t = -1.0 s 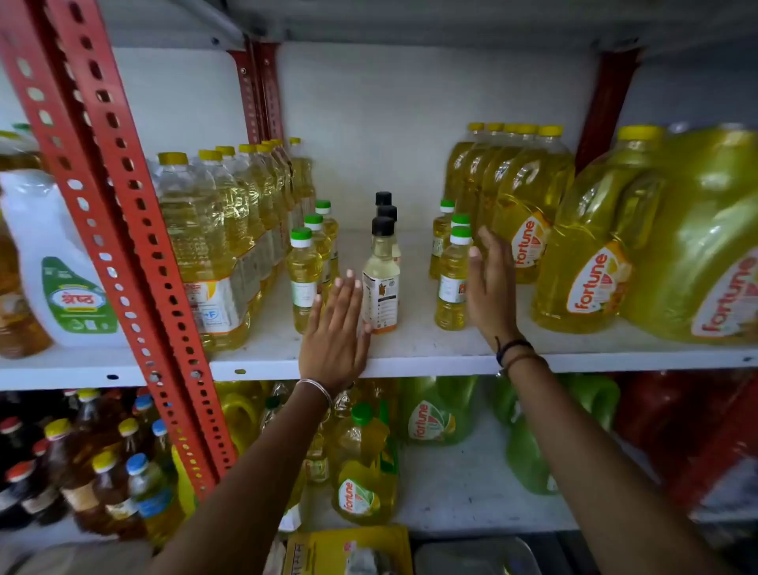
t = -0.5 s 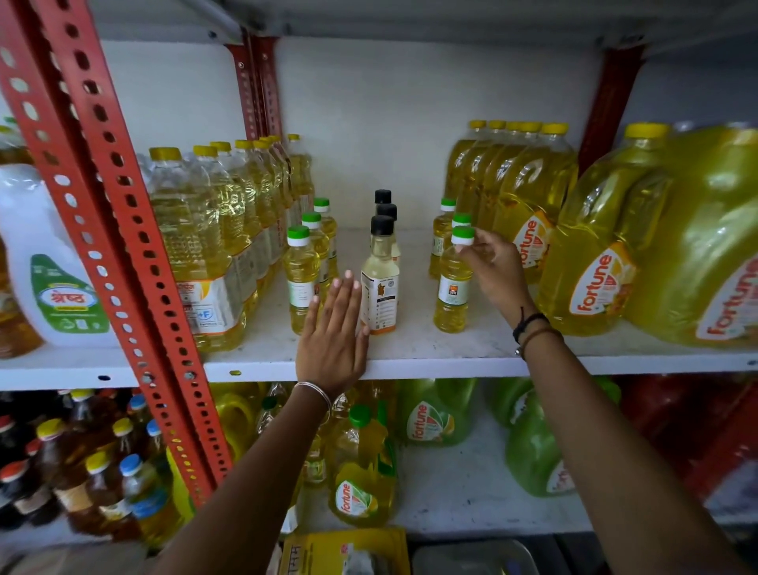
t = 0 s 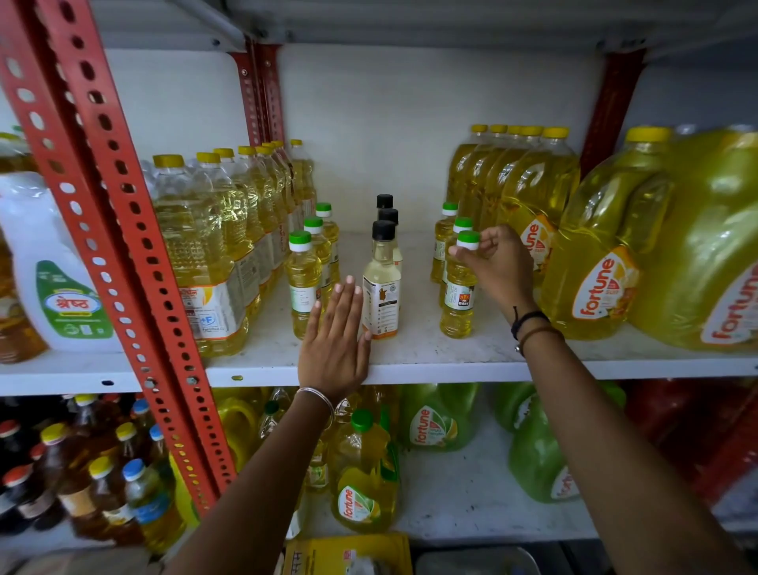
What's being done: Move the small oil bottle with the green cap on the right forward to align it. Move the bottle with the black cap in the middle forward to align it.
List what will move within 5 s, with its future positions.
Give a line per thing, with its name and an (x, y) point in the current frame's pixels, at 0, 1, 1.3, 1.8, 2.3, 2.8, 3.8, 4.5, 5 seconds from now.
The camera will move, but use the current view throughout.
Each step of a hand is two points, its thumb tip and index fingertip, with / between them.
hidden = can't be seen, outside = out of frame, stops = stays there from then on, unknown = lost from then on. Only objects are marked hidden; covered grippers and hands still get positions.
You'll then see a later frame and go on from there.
small oil bottle with green cap: (459, 288) (486, 309) (486, 309) (493, 303) stops
bottle with black cap: (383, 286) (383, 286) (383, 286) (383, 286) (384, 287) (383, 289) (393, 303) stops
left hand: (367, 329)/(354, 286) (366, 330)/(354, 286) (367, 328)/(354, 288) (325, 310)/(310, 268) (316, 312)/(300, 269) (316, 313)/(299, 270) (316, 314)/(301, 272) (283, 306)/(264, 264) (237, 295)/(221, 248)
right hand: (449, 246)/(476, 241) (488, 263)/(492, 252) (487, 265)/(495, 255) (428, 254)/(436, 244) (386, 257)/(386, 240) (374, 251)/(408, 235) (386, 269)/(406, 255) (386, 270)/(416, 255) (302, 256)/(316, 237)

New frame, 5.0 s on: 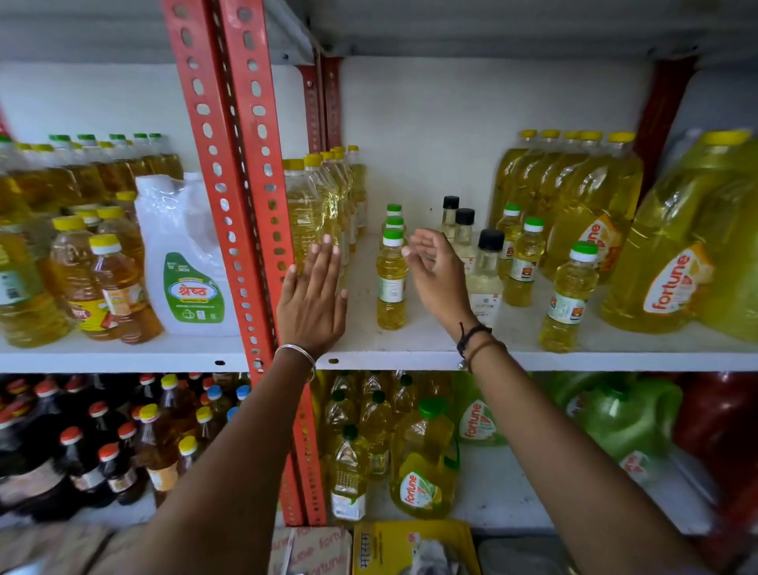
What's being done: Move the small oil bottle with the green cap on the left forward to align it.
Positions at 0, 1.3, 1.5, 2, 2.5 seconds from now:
right hand: (404, 249)/(412, 233) (375, 247)/(390, 240) (377, 247)/(385, 244) (382, 253)/(390, 250) (380, 252)/(393, 249)

